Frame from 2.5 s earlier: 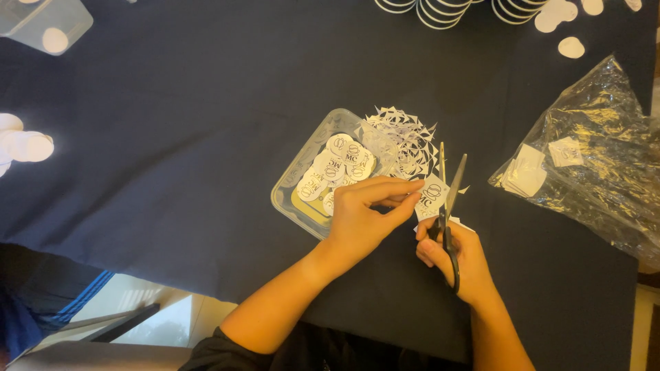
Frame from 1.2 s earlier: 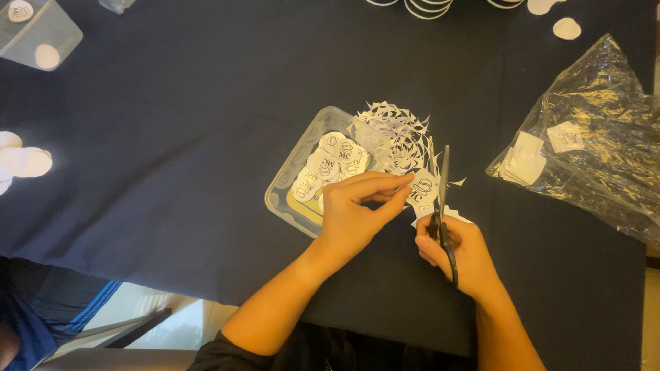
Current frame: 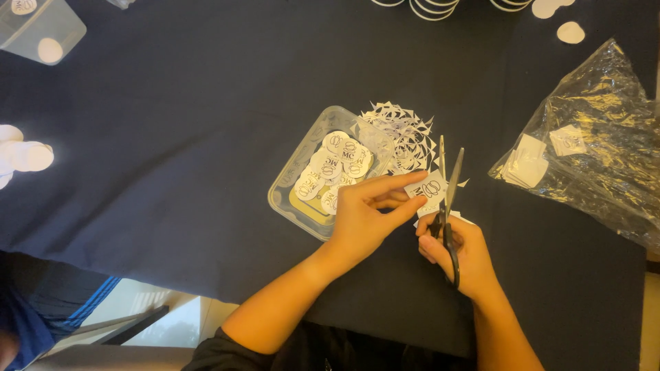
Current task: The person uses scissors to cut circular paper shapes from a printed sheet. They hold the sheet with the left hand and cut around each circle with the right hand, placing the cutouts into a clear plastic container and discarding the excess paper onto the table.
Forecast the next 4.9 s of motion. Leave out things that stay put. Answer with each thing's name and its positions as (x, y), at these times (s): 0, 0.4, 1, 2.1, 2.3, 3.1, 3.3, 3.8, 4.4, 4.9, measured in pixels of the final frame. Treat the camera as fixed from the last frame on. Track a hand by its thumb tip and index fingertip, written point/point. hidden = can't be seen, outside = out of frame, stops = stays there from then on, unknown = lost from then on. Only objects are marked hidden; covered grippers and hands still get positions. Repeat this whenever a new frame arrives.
right hand: (417, 236)/(417, 236) (414, 237)/(418, 238) (417, 235)/(418, 238) (417, 239)/(417, 239) (417, 239)/(417, 240) (416, 241)/(419, 242) (419, 242)/(420, 239) (421, 244)/(419, 239) (422, 240)/(421, 242) (422, 240)/(427, 248)

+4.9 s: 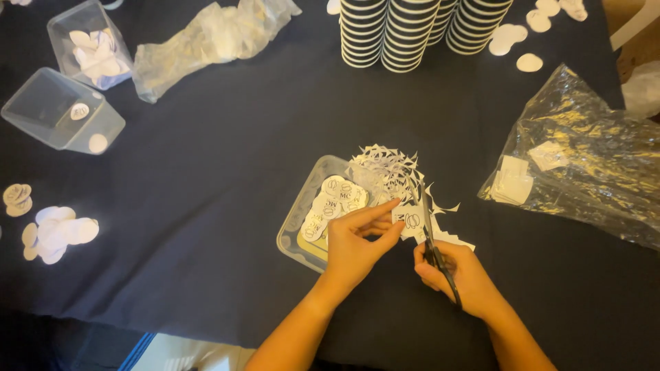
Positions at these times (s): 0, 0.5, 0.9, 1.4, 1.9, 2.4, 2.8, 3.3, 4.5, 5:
black-handled scissors: (430, 242) (431, 236) (424, 234) (420, 238) (420, 233) (421, 233) (425, 235) stops
white paper label with MC logo: (409, 220) (408, 220) (403, 218) (400, 214) (401, 210) (403, 208) (408, 213) stops
left hand: (402, 226)/(398, 199) (401, 226)/(397, 198) (396, 219)/(396, 194) (398, 218)/(389, 189) (399, 218)/(391, 197) stops
right hand: (414, 265)/(421, 272) (414, 264)/(422, 267) (407, 258)/(417, 266) (402, 259)/(406, 263) (402, 256)/(407, 261) (403, 255)/(407, 260) (403, 257)/(402, 259) stops

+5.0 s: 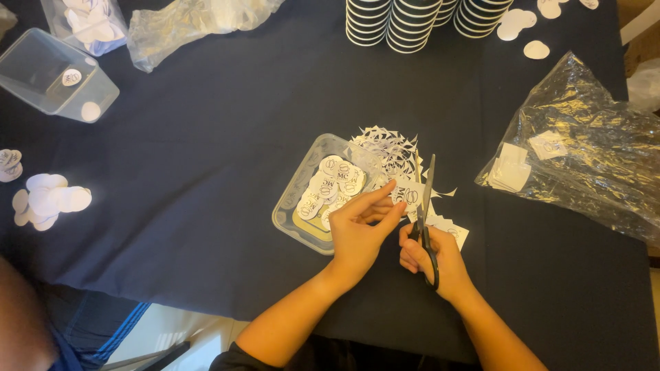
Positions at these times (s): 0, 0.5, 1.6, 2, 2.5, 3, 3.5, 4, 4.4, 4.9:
black-handled scissors: (422, 220) (420, 216) (431, 224) (435, 224) (436, 225) (435, 226) (437, 226) (429, 227) stops
left hand: (403, 207)/(391, 180) (400, 204)/(388, 176) (406, 213)/(400, 187) (410, 214)/(407, 189) (408, 212)/(408, 188) (405, 208)/(405, 192) (405, 208)/(408, 192) (403, 205)/(399, 188) stops
right hand: (399, 239)/(395, 243) (395, 243)/(396, 244) (417, 246)/(411, 248) (418, 248)/(423, 256) (422, 255)/(432, 260) (423, 255)/(428, 259) (423, 256)/(430, 259) (409, 252)/(419, 256) stops

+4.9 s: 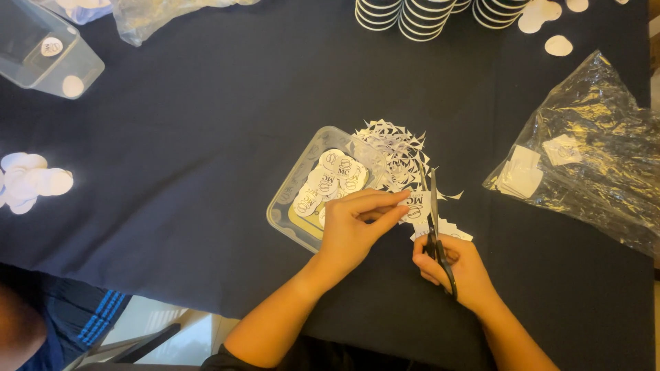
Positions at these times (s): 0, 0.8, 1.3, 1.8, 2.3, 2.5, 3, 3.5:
left hand: (405, 210)/(407, 193) (407, 213)/(409, 200) (406, 211)/(408, 199) (405, 209)/(409, 199) (406, 207)/(406, 195) (405, 208)/(407, 201) (407, 212)/(410, 207) (407, 212)/(410, 206)
right hand: (412, 257)/(418, 262) (419, 260)/(424, 264) (418, 259)/(427, 267) (422, 259)/(432, 267) (425, 260)/(436, 267) (428, 263)/(440, 269) stops

